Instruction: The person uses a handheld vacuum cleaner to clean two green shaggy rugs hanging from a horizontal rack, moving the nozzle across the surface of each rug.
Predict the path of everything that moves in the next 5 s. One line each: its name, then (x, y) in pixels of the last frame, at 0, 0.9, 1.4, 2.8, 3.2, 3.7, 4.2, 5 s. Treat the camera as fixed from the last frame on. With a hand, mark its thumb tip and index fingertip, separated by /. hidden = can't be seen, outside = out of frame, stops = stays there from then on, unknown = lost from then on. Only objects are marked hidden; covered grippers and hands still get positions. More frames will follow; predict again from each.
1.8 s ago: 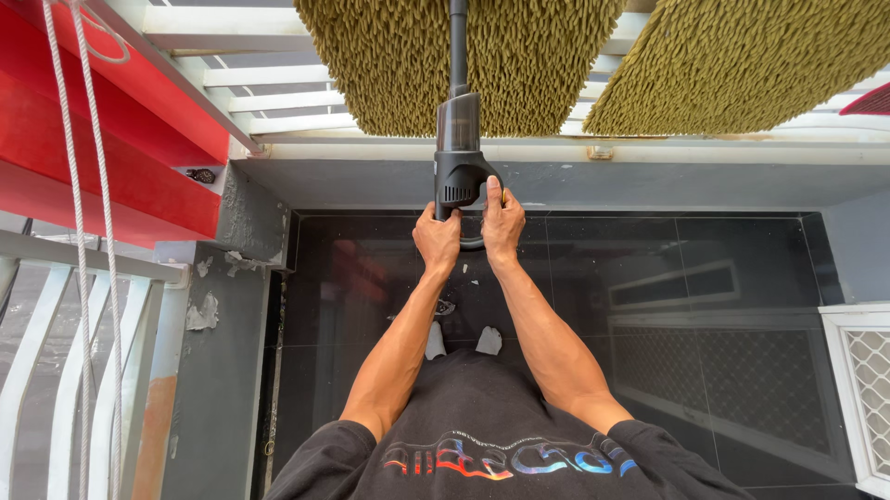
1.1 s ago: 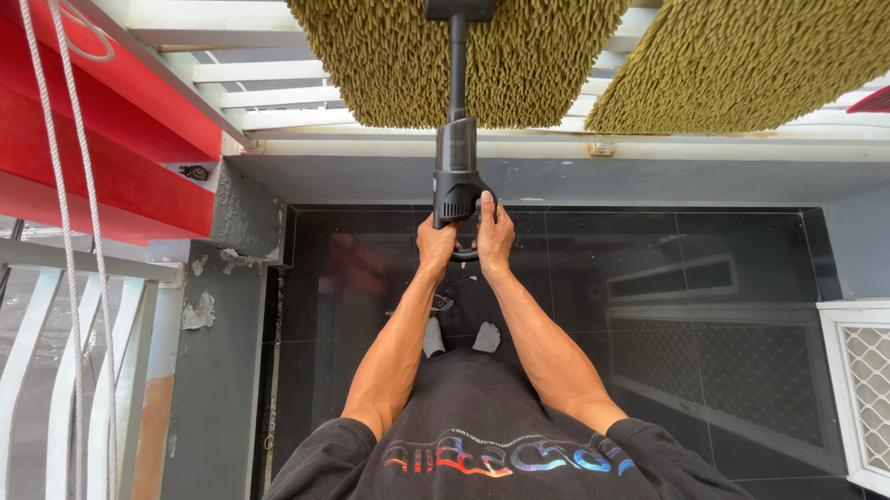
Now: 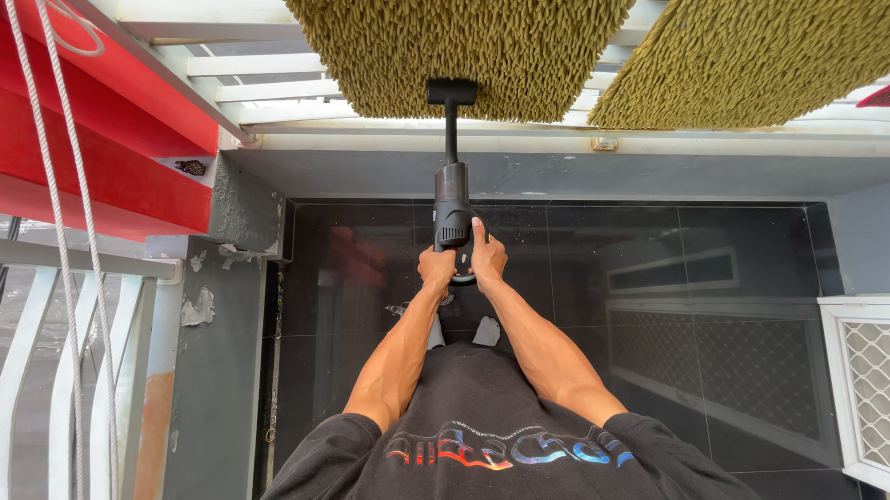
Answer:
black handheld vacuum cleaner: (452, 192) (450, 181) (449, 150) (442, 157) (438, 168) (440, 179) (439, 187) (439, 191)
left hand: (453, 249)/(448, 249) (451, 237)/(449, 241) (450, 212)/(450, 216) (440, 218)/(439, 220) (437, 226)/(436, 230) (441, 233)/(438, 240) (438, 244)/(438, 245) (439, 249)/(436, 249)
right hand: (475, 220)/(472, 242) (477, 209)/(473, 235) (479, 184)/(472, 212) (467, 195)/(462, 225) (462, 203)/(459, 231) (463, 210)/(460, 238) (461, 218)/(457, 242) (460, 219)/(458, 247)

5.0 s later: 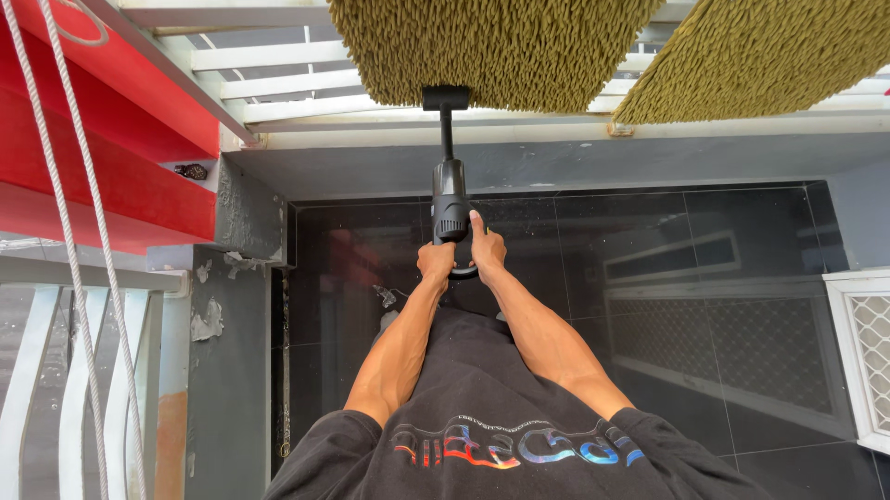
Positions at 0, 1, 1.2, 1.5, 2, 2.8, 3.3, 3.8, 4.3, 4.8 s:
black handheld vacuum cleaner: (449, 186) (446, 174) (448, 167) (450, 149) (449, 152) (445, 174) (445, 181) (445, 189) stops
left hand: (452, 245)/(448, 246) (450, 233)/(448, 239) (450, 227)/(450, 235) (453, 210)/(451, 219) (455, 211)/(452, 224) (448, 234)/(449, 240) (448, 240)/(447, 243) (448, 245)/(444, 246) stops
right hand: (473, 214)/(471, 243) (476, 207)/(472, 236) (478, 203)/(474, 235) (483, 185)/(478, 218) (481, 186)/(476, 219) (473, 204)/(468, 230) (472, 210)/(467, 234) (471, 216)/(467, 246) stops

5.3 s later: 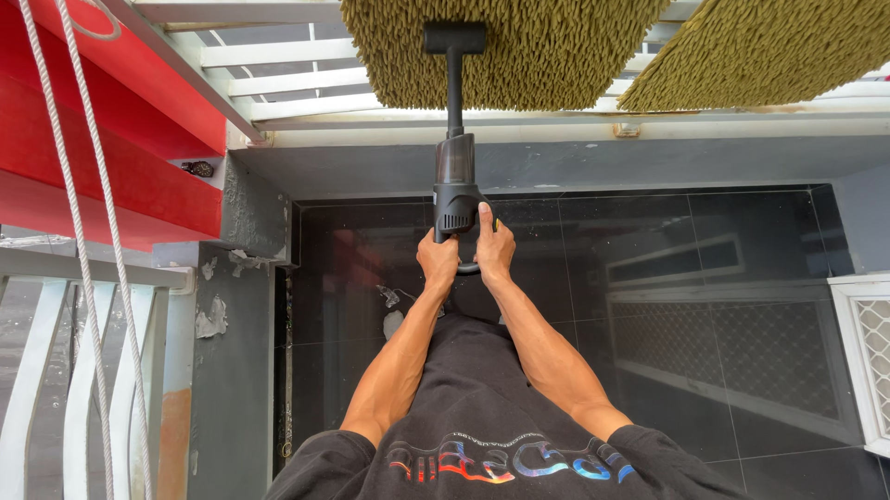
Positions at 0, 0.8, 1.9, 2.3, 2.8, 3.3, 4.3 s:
black handheld vacuum cleaner: (456, 169) (456, 123) (455, 167) (454, 176) (454, 181) stops
left hand: (455, 231)/(454, 238) (456, 192)/(454, 199) (457, 224)/(455, 233) (456, 236)/(454, 238) (457, 240)/(454, 242) stops
right hand: (484, 205)/(478, 237) (490, 163)/(482, 199) (483, 200)/(476, 233) (481, 205)/(472, 233) (480, 210)/(475, 235) stops

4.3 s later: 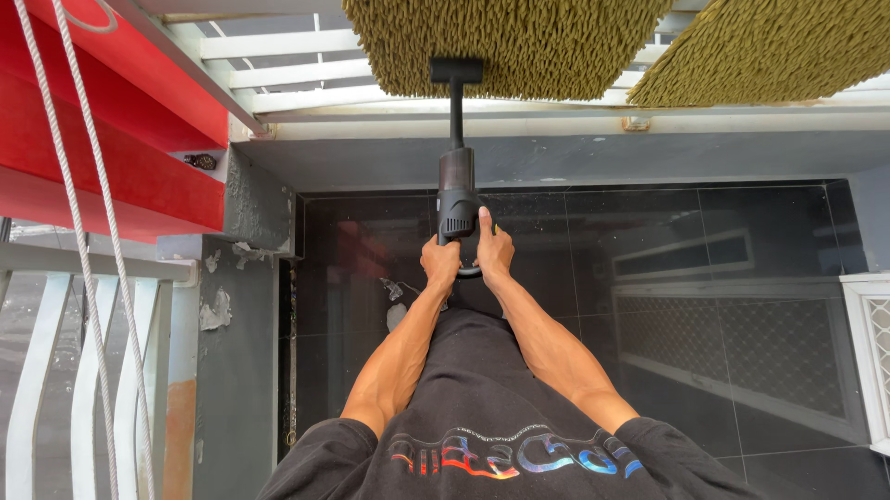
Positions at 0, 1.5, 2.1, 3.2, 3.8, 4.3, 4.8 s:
black handheld vacuum cleaner: (456, 179) (457, 148) (454, 169) (453, 184) (452, 190) (439, 192) (438, 182)
left hand: (456, 239)/(455, 243) (458, 211)/(457, 219) (457, 230)/(455, 234) (453, 243)/(449, 242) (454, 249)/(442, 247) (446, 252)/(442, 253) (441, 244)/(441, 247)
right hand: (484, 210)/(479, 232) (487, 184)/(481, 219) (482, 200)/(475, 232) (477, 214)/(474, 238) (477, 217)/(472, 251) (467, 219)/(463, 249) (466, 213)/(461, 239)

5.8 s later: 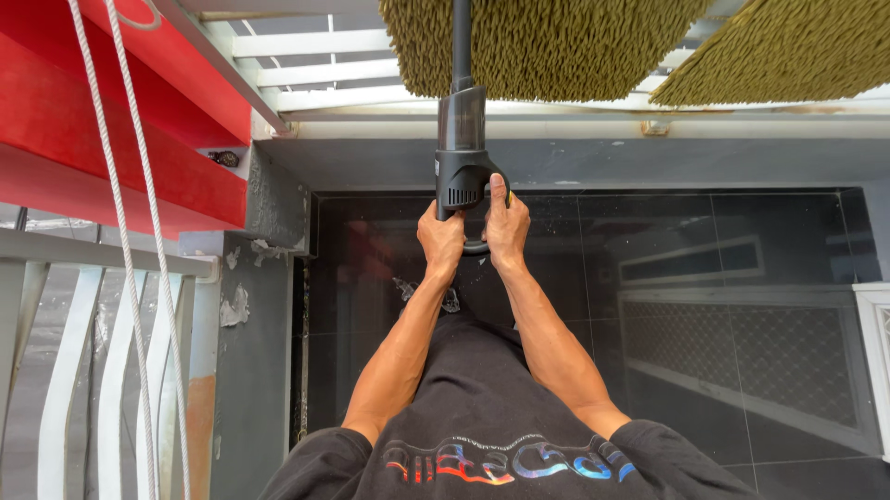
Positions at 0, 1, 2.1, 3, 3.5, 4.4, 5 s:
black handheld vacuum cleaner: (462, 136) (456, 154) (449, 178) (445, 186) (445, 172) (458, 88) (438, 12)
left hand: (462, 203)/(461, 213) (458, 216)/(457, 224) (451, 238)/(448, 238) (450, 246)/(446, 248) (448, 237)/(446, 238) (463, 181)/(459, 181) (411, 89)/(430, 102)
right hand: (498, 177)/(491, 214) (488, 188)/(480, 224) (475, 205)/(469, 232) (472, 210)/(467, 242) (475, 204)/(467, 233) (515, 141)/(495, 170) (518, 60)/(491, 83)

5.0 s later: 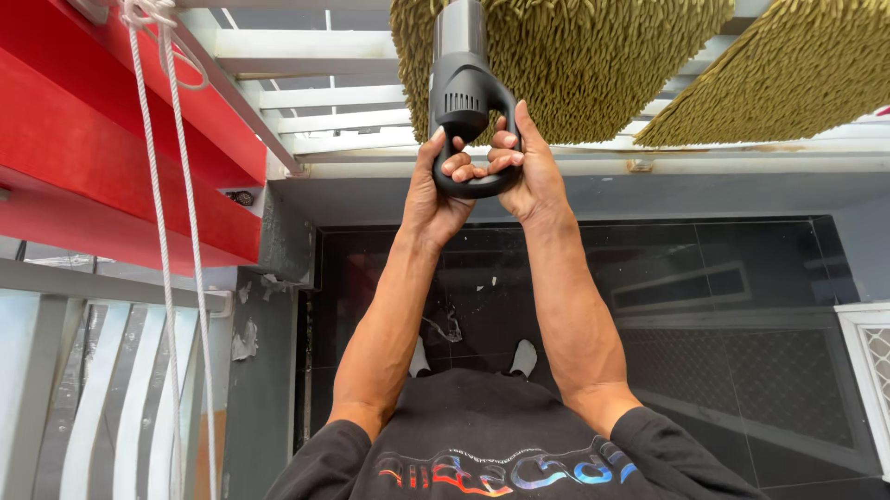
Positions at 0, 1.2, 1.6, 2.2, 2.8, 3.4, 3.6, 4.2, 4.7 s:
black handheld vacuum cleaner: (460, 62) (446, 189) (442, 202) (439, 220) (440, 207) (439, 199) (437, 195) (432, 175) (420, 93)
left hand: (438, 130)/(455, 140) (452, 245)/(440, 246) (449, 261)/(443, 254) (453, 277)/(450, 280) (445, 269)/(438, 266) (444, 259)/(440, 262) (443, 255)/(439, 257) (439, 235)/(434, 237) (422, 182)/(426, 184)
right hand: (532, 100)/(507, 120) (475, 222)/(463, 238) (474, 235)/(464, 252) (469, 241)/(464, 262) (468, 239)/(465, 258) (470, 235)/(467, 255) (471, 232)/(468, 252) (469, 212)/(466, 232) (478, 141)/(464, 160)

